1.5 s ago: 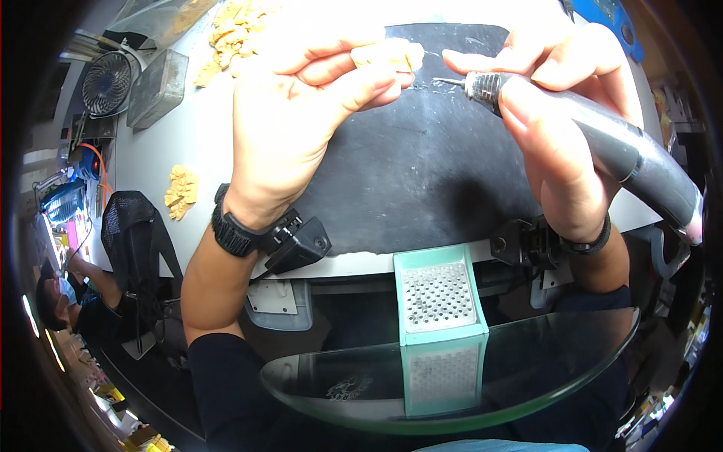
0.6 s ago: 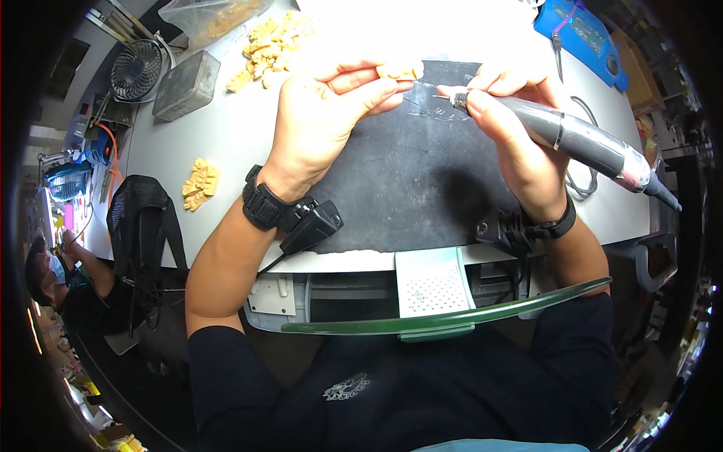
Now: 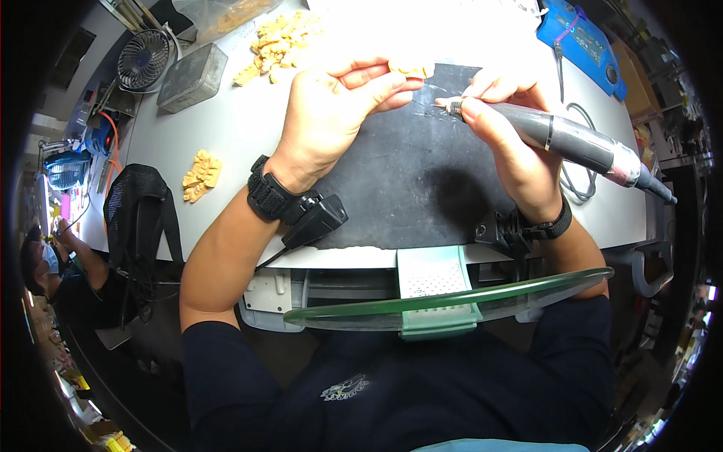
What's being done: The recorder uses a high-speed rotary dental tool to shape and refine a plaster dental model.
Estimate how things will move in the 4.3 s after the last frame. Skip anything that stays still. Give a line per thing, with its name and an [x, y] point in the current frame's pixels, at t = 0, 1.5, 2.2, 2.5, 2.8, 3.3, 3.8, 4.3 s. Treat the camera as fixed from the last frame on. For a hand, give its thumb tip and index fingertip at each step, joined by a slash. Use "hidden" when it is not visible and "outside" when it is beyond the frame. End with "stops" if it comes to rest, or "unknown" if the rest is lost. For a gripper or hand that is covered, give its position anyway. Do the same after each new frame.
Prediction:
small yellow plaster dental model: [411, 68] [399, 57] [400, 57] [405, 63] stops
gray rotary dental handpiece: [559, 136] [540, 149] [539, 152] stops
left hand: [392, 79]/[394, 59] [380, 72]/[384, 48] [380, 73]/[384, 50] [384, 76]/[386, 53] stops
right hand: [468, 113]/[480, 99] [440, 135]/[456, 122] [434, 137]/[452, 123] [433, 140]/[451, 125] stops

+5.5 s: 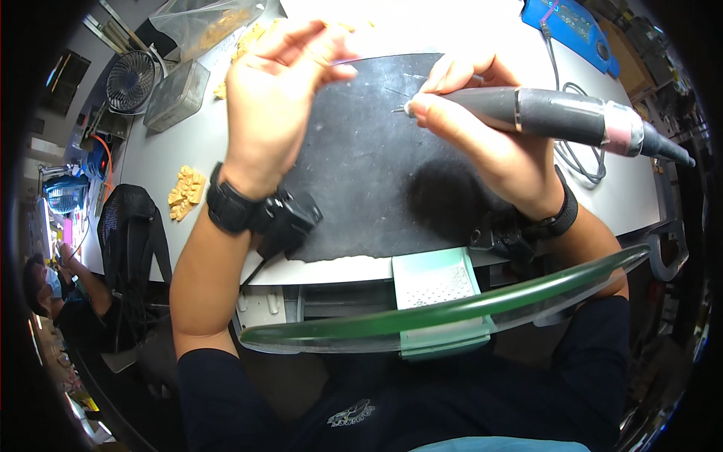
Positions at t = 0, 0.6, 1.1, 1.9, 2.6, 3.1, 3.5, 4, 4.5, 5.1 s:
small yellow plaster dental model: [352, 23] [317, 45] [321, 50] [314, 46] stops
gray rotary dental handpiece: [544, 113] [564, 36] [563, 68] [536, 71] [539, 74] [528, 77] [507, 84] [499, 82] stops
left hand: [330, 40]/[335, 21] [308, 52]/[309, 44] [305, 58]/[310, 45] [297, 54]/[305, 44] [287, 48]/[299, 43] [287, 52]/[297, 43] unknown
right hand: [422, 110]/[439, 95] [487, 29]/[481, 29] [503, 61]/[504, 61] [475, 72]/[479, 77] [476, 78]/[478, 84] [467, 85]/[474, 89] [456, 106]/[467, 109] stops

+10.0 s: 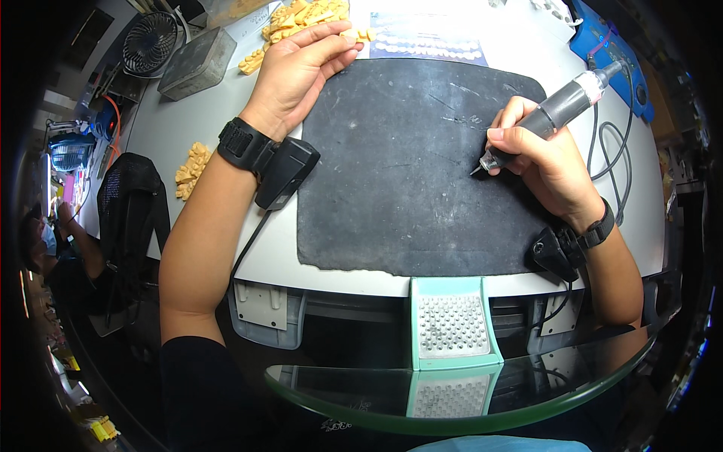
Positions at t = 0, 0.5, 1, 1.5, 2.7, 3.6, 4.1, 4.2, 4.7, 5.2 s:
left hand: [342, 37]/[349, 28] [343, 37]/[351, 29] [340, 35]/[348, 28] [341, 35]/[349, 28] [347, 36]/[356, 28] [347, 44]/[354, 30] [346, 44]/[355, 30] [347, 44]/[355, 31] [351, 43]/[356, 31] [357, 45]/[356, 33]

